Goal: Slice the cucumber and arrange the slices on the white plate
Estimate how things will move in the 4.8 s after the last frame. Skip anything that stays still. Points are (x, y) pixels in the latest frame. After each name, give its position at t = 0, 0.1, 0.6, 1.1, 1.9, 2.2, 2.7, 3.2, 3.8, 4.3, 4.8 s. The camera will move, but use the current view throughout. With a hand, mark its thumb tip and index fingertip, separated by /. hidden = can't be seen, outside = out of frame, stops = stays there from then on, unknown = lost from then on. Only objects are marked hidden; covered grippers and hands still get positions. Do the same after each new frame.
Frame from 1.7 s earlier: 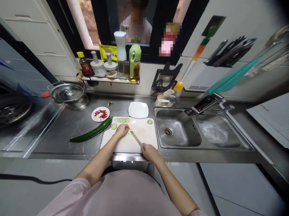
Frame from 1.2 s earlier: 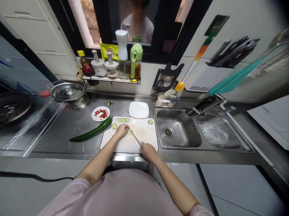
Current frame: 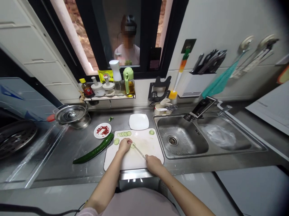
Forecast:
kitchen knife with black handle: (142, 154) (143, 156) (150, 156) (146, 153) (147, 152) (148, 152) (150, 153) (149, 151) (143, 153) (141, 154) (140, 154)
round cucumber slice: (133, 146) (133, 146) (134, 145) (118, 145) (116, 142) stops
round cucumber slice: (129, 133) (129, 133) (129, 133) (129, 133) (129, 133) (129, 133) (129, 133) (131, 144) stops
left hand: (129, 143)/(132, 143) (130, 144)/(132, 143) (131, 144)/(133, 143) (117, 145)/(117, 144) (114, 143)/(115, 142) (124, 135)/(124, 133) (129, 133)/(129, 131) (131, 140)/(133, 140) (130, 144)/(130, 141) stops
right hand: (149, 160)/(146, 160) (150, 161)/(147, 161) (153, 161)/(152, 162) (150, 157)/(149, 160) (150, 157)/(150, 159) (151, 157)/(150, 159) (153, 158)/(152, 160) (152, 157)/(152, 159) (148, 158)/(148, 160) (146, 160)/(145, 161) (146, 160)/(145, 161)

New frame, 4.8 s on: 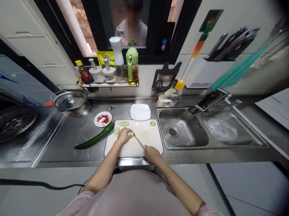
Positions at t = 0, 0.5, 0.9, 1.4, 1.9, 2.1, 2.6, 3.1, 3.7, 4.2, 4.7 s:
kitchen knife with black handle: (141, 144) (140, 144) (139, 143) (139, 142) (139, 143) (140, 144) (147, 147) (149, 144) stops
round cucumber slice: (132, 134) (132, 134) (132, 134) (132, 134) (132, 134) (132, 134) (133, 134) (125, 135) (117, 134) stops
left hand: (132, 135)/(132, 132) (132, 136)/(131, 132) (132, 136)/(131, 132) (131, 136)/(131, 132) (131, 136)/(131, 132) (132, 136)/(131, 132) (133, 135)/(131, 132) (124, 134)/(124, 133) (113, 134)/(114, 133) (114, 134)/(115, 133) (126, 125)/(126, 122)
right hand: (146, 150)/(145, 151) (146, 150)/(144, 150) (145, 149)/(143, 149) (145, 149)/(143, 148) (146, 150)/(143, 149) (147, 151)/(145, 151) (152, 152)/(151, 153) (152, 148)/(151, 149) (150, 146)/(150, 148) (151, 147)/(150, 148) (153, 149)/(152, 149)

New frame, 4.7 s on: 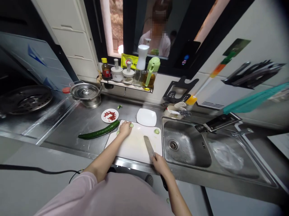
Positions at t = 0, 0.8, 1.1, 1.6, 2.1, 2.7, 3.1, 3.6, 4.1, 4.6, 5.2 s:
kitchen knife with black handle: (150, 151) (146, 149) (145, 148) (144, 149) (144, 149) (142, 146) (142, 147) (145, 153) (154, 154) (151, 150) (150, 149)
round cucumber slice: (131, 125) (136, 138) (136, 138) (136, 138) (136, 138) (135, 138) (136, 138) (136, 137) (137, 138) (123, 137) (119, 134)
left hand: (130, 127)/(131, 123) (134, 136)/(136, 135) (133, 135)/(134, 134) (134, 136)/(134, 134) (134, 136)/(134, 134) (133, 135)/(134, 134) (134, 135)/(134, 134) (134, 135)/(134, 134) (135, 136)/(136, 136) (122, 136)/(122, 135) (115, 134)/(116, 133)
right hand: (153, 156)/(151, 157) (149, 155)/(149, 156) (148, 154)/(148, 156) (147, 155)/(147, 157) (148, 155)/(146, 156) (147, 154)/(145, 154) (147, 155)/(145, 154) (150, 160)/(148, 160) (155, 159)/(154, 161) (153, 154)/(151, 157) (152, 154)/(151, 156)

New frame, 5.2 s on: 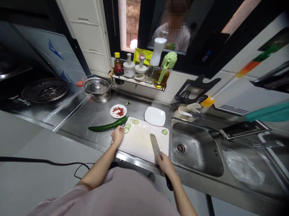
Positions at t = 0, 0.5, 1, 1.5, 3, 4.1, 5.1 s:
kitchen knife with black handle: (156, 149) (156, 148) (157, 150) (157, 151) (151, 152) stops
round cucumber slice: (136, 122) (136, 122) (137, 122) (138, 125) (143, 139) stops
left hand: (122, 130)/(123, 129) (123, 129)/(124, 128) (136, 122)/(137, 120) (138, 124)/(138, 122) (141, 141)/(143, 137) stops
right hand: (158, 154)/(156, 156) (158, 154)/(157, 156) (159, 156)/(158, 158) (159, 158)/(158, 159) (155, 161)/(154, 161) (156, 161)/(154, 161) (155, 158)/(153, 158)

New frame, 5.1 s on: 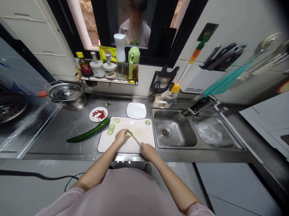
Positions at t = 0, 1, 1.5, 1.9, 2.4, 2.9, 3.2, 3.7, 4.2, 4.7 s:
kitchen knife with black handle: (137, 142) (143, 141) (146, 141) (141, 139) (140, 139) (142, 140) (143, 141) (143, 141) (143, 142) (138, 141)
round cucumber slice: (130, 134) (131, 133) (122, 133) (110, 134) hidden hidden hidden hidden (110, 135) (110, 135)
round cucumber slice: (117, 121) (117, 121) (117, 121) (117, 121) (117, 121) (119, 120) (119, 119) (122, 122) (130, 132) (129, 131)
left hand: (129, 135)/(129, 132) (130, 135)/(130, 132) (120, 133)/(121, 131) (108, 134)/(108, 133) (111, 130)/(111, 128) (117, 120)/(117, 118) (117, 120)/(118, 118) (123, 121)/(123, 120) (130, 132)/(132, 130) (129, 132)/(129, 129)

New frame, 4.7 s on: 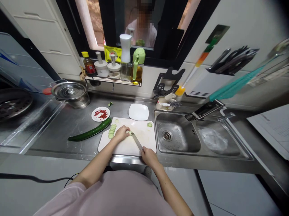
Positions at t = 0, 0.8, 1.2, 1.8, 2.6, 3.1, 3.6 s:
kitchen knife with black handle: (139, 144) (137, 145) (136, 144) (136, 143) (135, 142) (140, 149) (148, 148)
right hand: (142, 150)/(142, 152) (142, 152)/(140, 153) (141, 153)/(139, 152) (139, 150)/(138, 150) (139, 151)/(138, 149) (145, 156)/(143, 157) (151, 154)/(149, 155)

